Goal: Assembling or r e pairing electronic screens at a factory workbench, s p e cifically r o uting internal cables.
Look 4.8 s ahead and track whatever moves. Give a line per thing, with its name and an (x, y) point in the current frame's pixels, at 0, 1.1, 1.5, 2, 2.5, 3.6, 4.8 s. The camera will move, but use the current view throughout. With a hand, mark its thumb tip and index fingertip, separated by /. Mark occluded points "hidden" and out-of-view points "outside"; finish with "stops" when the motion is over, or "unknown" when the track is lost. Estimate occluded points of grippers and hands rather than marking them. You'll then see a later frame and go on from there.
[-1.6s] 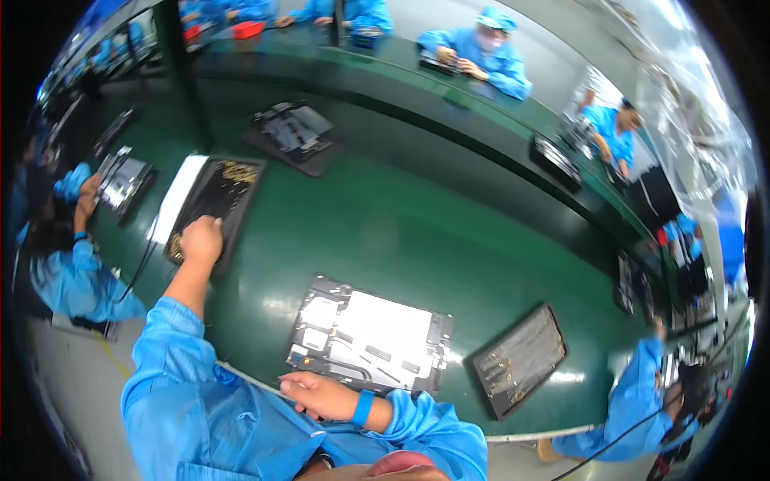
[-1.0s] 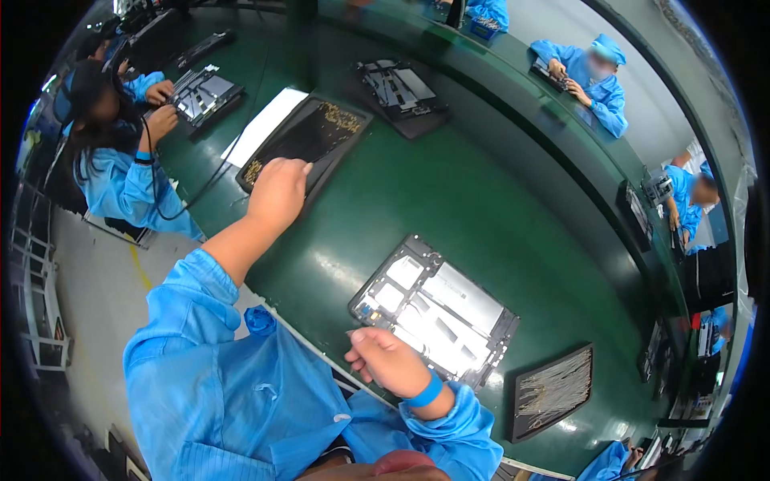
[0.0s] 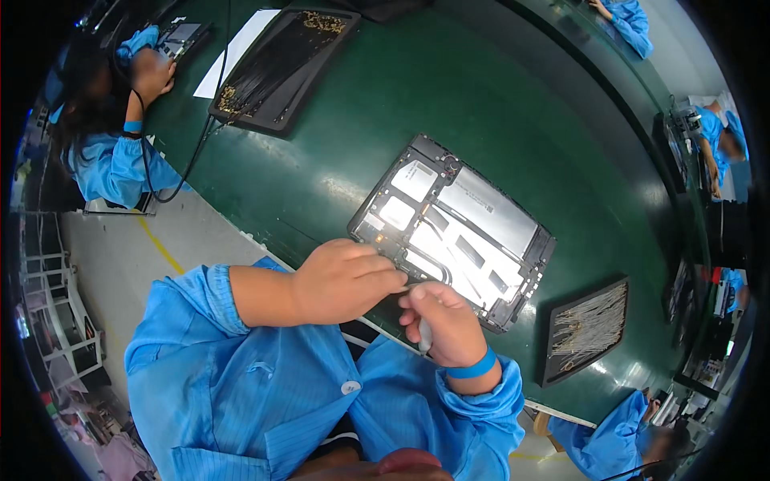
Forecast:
white tape-wrapped pressing tool: (425, 334) (437, 287) (448, 261) (447, 260) (446, 237) hidden (505, 333)
thin black coaxial cable: (407, 286) (405, 253) (361, 270) (340, 227) (385, 260) (444, 187) (444, 187)
left hand: (385, 285)/(399, 276) (387, 276)/(398, 264) (373, 279)/(367, 293) (339, 223)/(344, 228) (377, 277)/(382, 278) (359, 249)/(367, 267) (446, 304)/(459, 295)
right hand: (419, 287)/(406, 289) (419, 259)/(421, 258) (495, 235)/(471, 232) (491, 236)/(477, 227) (446, 219)/(441, 214) (582, 346)/(580, 350) (549, 328)/(538, 304)

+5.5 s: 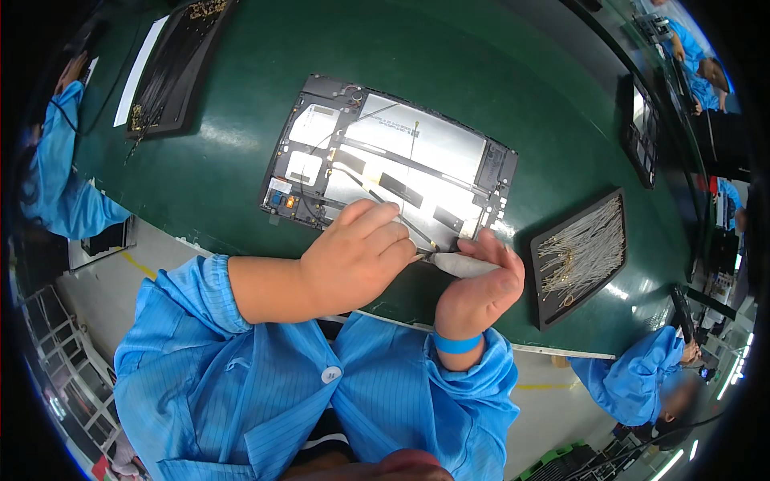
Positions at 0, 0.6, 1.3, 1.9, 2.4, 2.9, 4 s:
open tablet screen assembly on foam pad: (390, 171) (390, 171) (390, 171) (390, 171) (390, 175) (391, 160) outside
white tape-wrapped pressing tool: (462, 265) (464, 265) (436, 256) (442, 249) (455, 277) (465, 302) hidden
thin gray coaxial cable: (417, 255) (419, 253) (412, 247) (405, 241) hidden hidden hidden
right hand: (504, 284)/(504, 243) (507, 285)/(505, 244) (432, 255)/(436, 244) (475, 232)/(472, 215) (503, 259)/(502, 249) (467, 244)/(440, 259) unknown

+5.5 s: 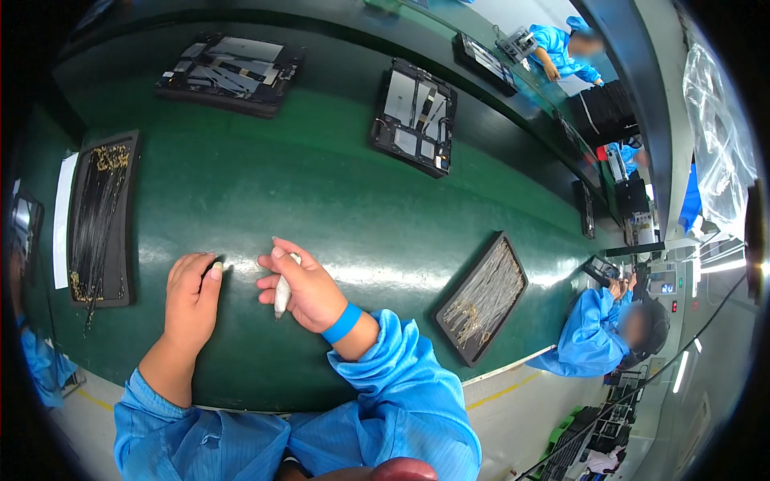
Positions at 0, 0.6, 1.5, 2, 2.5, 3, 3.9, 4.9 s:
open tablet screen assembly on foam pad: (415, 117) (404, 108) (271, 215) (326, 297) stops
white tape-wrapped pressing tool: (283, 292) (411, 177) hidden hidden hidden (292, 415) (348, 383) (334, 343)
thin black coaxial cable: hidden hidden hidden hidden hidden (93, 229) (237, 374) (228, 359)
left hand: (215, 271)/(210, 257) (217, 274)/(213, 259) (225, 267)/(242, 259) (128, 225)/(117, 219) (99, 222)/(93, 226) (88, 232)/(88, 239) (195, 368)/(193, 370) (291, 354)/(290, 345)
right hand: (278, 249)/(274, 242) (435, 154)/(416, 156) (239, 345)/(225, 339) (245, 410)/(236, 398) (239, 398)/(229, 392) (246, 396)/(238, 392) (328, 345)/(313, 346) (359, 332)/(356, 306)

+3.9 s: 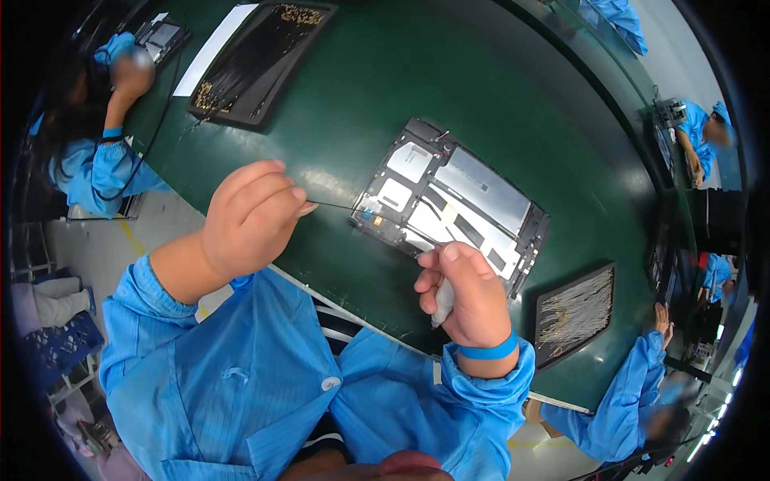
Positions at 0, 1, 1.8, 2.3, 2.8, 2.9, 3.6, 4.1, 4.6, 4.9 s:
white tape-wrapped pressing tool: (443, 302) (449, 258) (436, 253) (464, 244) (460, 246) (460, 247) hidden hidden hidden (456, 344)
thin black coaxial cable: (355, 210) (333, 214) (335, 214) (356, 222) (365, 275) (375, 270) (406, 223) (418, 182) stops
thin gray coaxial cable: hidden hidden hidden hidden hidden hidden hidden hidden (534, 328) (398, 330)
left hand: (294, 202)/(300, 189) (390, 255)/(398, 243) (388, 257)/(398, 243) (370, 242)/(361, 260) (353, 283)/(354, 280) (363, 283)/(366, 280) (369, 249)/(370, 251) (376, 252)/(372, 252) (382, 259)/(378, 257) (407, 323)/(430, 304)
right hand: (451, 248)/(430, 248) (482, 256)/(488, 234) (466, 248)/(468, 232) (513, 222)/(495, 208) (512, 226)/(490, 209) (509, 224)/(489, 210) (505, 242)/(508, 227) (537, 342)/(530, 351) (547, 337)/(539, 341) (446, 348)/(443, 350)

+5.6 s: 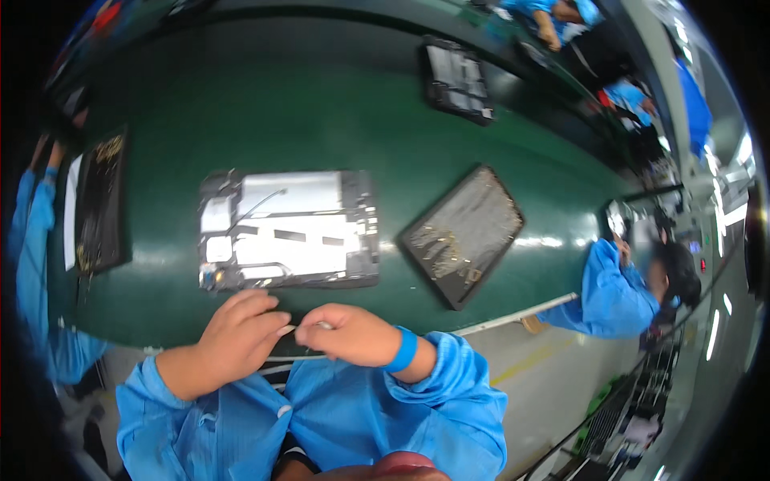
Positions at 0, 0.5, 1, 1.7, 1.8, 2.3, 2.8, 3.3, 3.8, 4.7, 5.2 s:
open tablet screen assembly on foam pad: (288, 230) (288, 230) (288, 230) (288, 230) (288, 230) (288, 230) (287, 231) (287, 230) (254, 236) (185, 50) (185, 50)
open tablet screen assembly on foam pad: (457, 79) (457, 79) (457, 79) (457, 79) (457, 79) (457, 79) (457, 79) (457, 79) (457, 79) (353, 55) (262, 108)
white tape-wrapped pressing tool: (322, 326) (375, 282) (359, 272) (339, 275) (334, 276) (357, 262) (406, 306) (397, 308) (370, 314) (362, 110) (227, 216)
thin gray coaxial cable: (294, 328) (308, 284) (323, 278) (320, 275) (320, 273) (308, 261) (308, 255) (308, 255) hidden hidden hidden
left hand: (278, 330)/(281, 316) (305, 292)/(306, 278) (314, 292)/(315, 278) (309, 290)/(315, 279) (309, 288)/(314, 277) (289, 268)/(293, 258) (200, 219)/(200, 212) (204, 206)/(201, 201) (155, 185)/(167, 192) (155, 207)/(167, 207) (169, 202)/(190, 198)
right hand: (301, 332)/(301, 339) (403, 240)/(385, 234) (391, 260)/(390, 237) (359, 260)/(362, 246) (335, 266)/(339, 256) (374, 229)/(364, 226) (420, 260)/(419, 255) (400, 258)/(395, 263) (354, 268)/(350, 290) (384, 73)/(367, 91) (237, 150)/(222, 174)

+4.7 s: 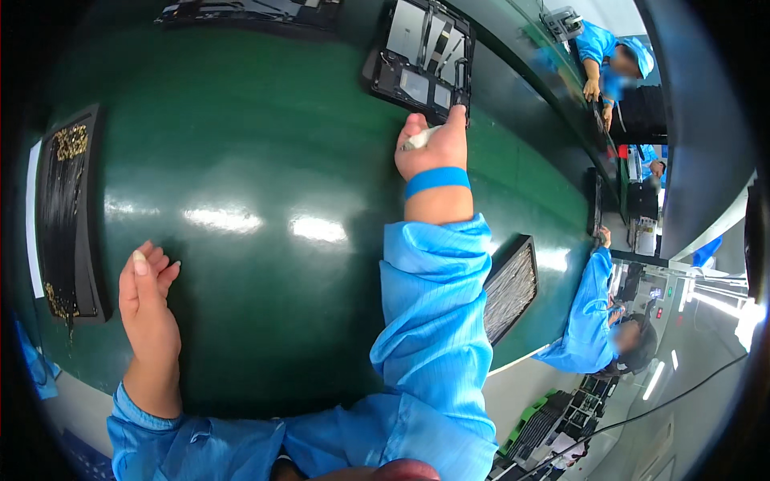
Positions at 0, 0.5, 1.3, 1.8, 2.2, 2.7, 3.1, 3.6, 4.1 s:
open tablet screen assembly on foam pad: (423, 58) (319, 145) (325, 326) stops
white tape-wrapped pressing tool: (420, 139) (260, 311) hidden hidden hidden (331, 420) (343, 424) (358, 411) (338, 400)
thin black coaxial cable: hidden hidden hidden hidden (55, 252) (257, 385) (290, 398) (231, 396) (229, 395)
left hand: (136, 257)/(150, 240) (160, 265)/(187, 247) (79, 236)/(70, 226) (66, 224)/(61, 225) (54, 274)/(52, 260) (224, 391)/(223, 391) (258, 407)/(265, 407) (291, 400)/(296, 394) (290, 403)/(295, 392)
right hand: (464, 105)/(431, 115) (273, 217)/(243, 239) (234, 427)/(222, 408) (231, 415)/(219, 400) (236, 427)/(232, 417) (309, 399)/(294, 360) (320, 400)/(307, 392) (369, 385)/(353, 361) (365, 395)/(361, 370)

